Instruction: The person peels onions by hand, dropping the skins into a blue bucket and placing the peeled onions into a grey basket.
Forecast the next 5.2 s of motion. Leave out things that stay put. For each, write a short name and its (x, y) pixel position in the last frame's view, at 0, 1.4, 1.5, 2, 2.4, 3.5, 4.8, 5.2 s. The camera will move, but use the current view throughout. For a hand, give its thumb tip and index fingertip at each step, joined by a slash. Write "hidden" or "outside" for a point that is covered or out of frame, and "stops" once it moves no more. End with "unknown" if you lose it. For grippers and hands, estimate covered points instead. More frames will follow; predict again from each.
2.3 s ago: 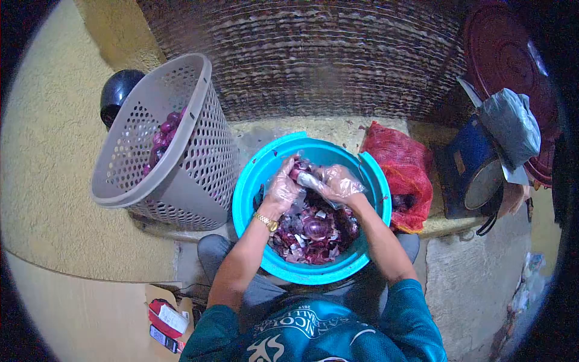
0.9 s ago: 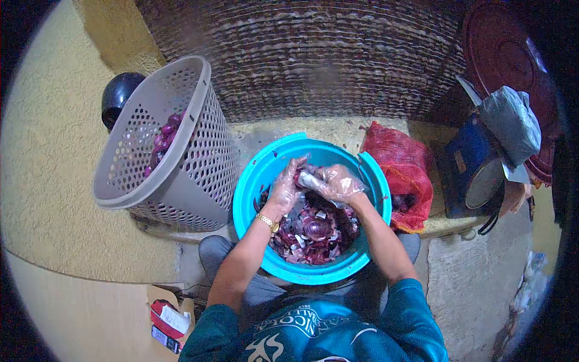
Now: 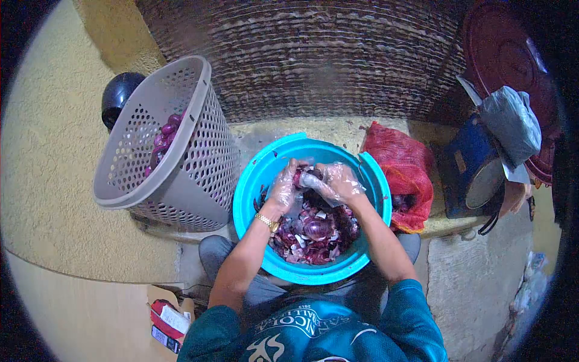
red onion: (304, 177) (304, 175) (304, 175) (297, 169) (294, 171) (299, 173) stops
left hand: (292, 159)/(308, 164) (293, 162)/(307, 165) (294, 163)/(308, 166) (283, 160)/(301, 164) (284, 157)/(302, 160) (293, 162)/(302, 161) (304, 172)/(304, 152) (289, 159)/(304, 155)

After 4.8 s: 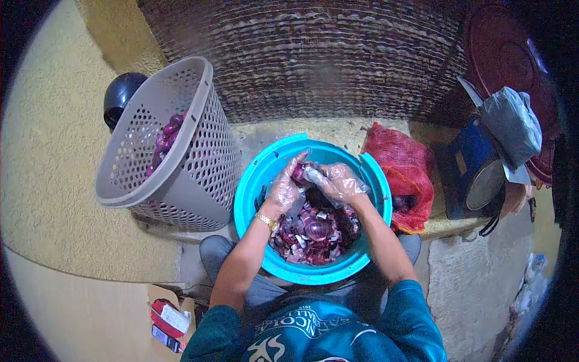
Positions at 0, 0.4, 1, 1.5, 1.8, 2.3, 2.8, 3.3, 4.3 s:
small knife with pink handle: (314, 168) (313, 170) (317, 174) (316, 171) (316, 177) (313, 181) (317, 173) (311, 186) (315, 174)
left hand: (305, 172)/(305, 153) (290, 159)/(305, 156) (284, 157)/(302, 156) (287, 158)/(306, 161) (288, 159)/(305, 161) (279, 156)/(301, 159) (285, 159)/(306, 165) (277, 155)/(299, 160) (291, 161)/(302, 159)
right hand: (311, 176)/(314, 174) (308, 180)/(317, 183) (306, 187)/(322, 177) (309, 179)/(326, 177) (307, 182)/(319, 180) (304, 195)/(314, 178) (309, 180)/(326, 175) (307, 193)/(313, 183) (303, 192)/(322, 175)

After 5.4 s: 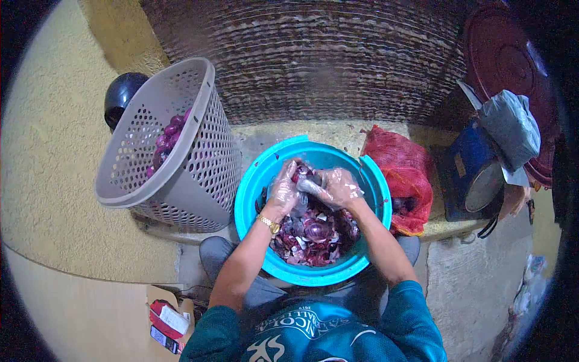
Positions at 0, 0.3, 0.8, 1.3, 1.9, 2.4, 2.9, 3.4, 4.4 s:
left hand: (294, 165)/(300, 160) (291, 162)/(305, 163) (279, 158)/(304, 164) (292, 164)/(305, 168) (297, 169)/(305, 165) (291, 163)/(306, 168) (285, 165)/(304, 165) (299, 168)/(308, 167) (299, 171)/(307, 167)

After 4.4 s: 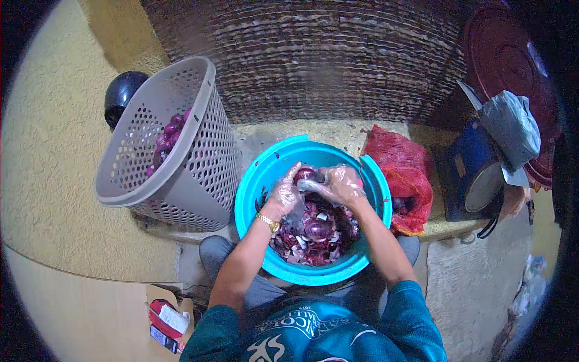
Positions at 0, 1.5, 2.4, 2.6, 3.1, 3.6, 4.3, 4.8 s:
small knife with pink handle: (319, 176) (318, 175) (317, 178) (324, 170) (325, 164) (321, 166) (318, 174) (318, 175)
left hand: (299, 170)/(307, 167) (299, 162)/(310, 169) (287, 160)/(305, 165) (286, 160)/(302, 162) (289, 160)/(300, 158) (287, 159)/(307, 159) (292, 161)/(309, 167) (294, 162)/(309, 168)
right hand: (306, 187)/(324, 179) (309, 190)/(326, 173) (309, 186)/(322, 179) (316, 171)/(329, 173) (318, 165)/(334, 163) (311, 180)/(327, 163) (308, 187)/(325, 174) (312, 181)/(326, 176)

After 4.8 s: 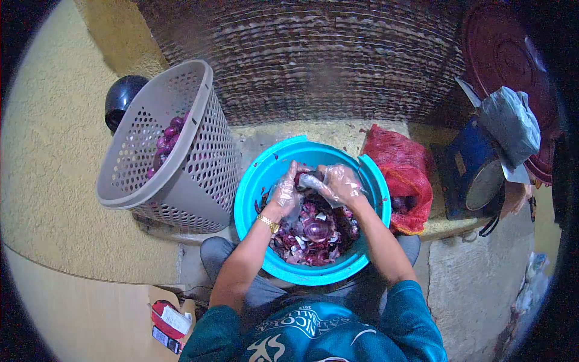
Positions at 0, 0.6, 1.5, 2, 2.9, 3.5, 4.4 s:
right hand: (310, 181)/(324, 176) (306, 197)/(320, 189) (307, 188)/(323, 179) (306, 196)/(328, 191) (306, 191)/(323, 176) (309, 183)/(321, 180) (307, 186)/(325, 176)

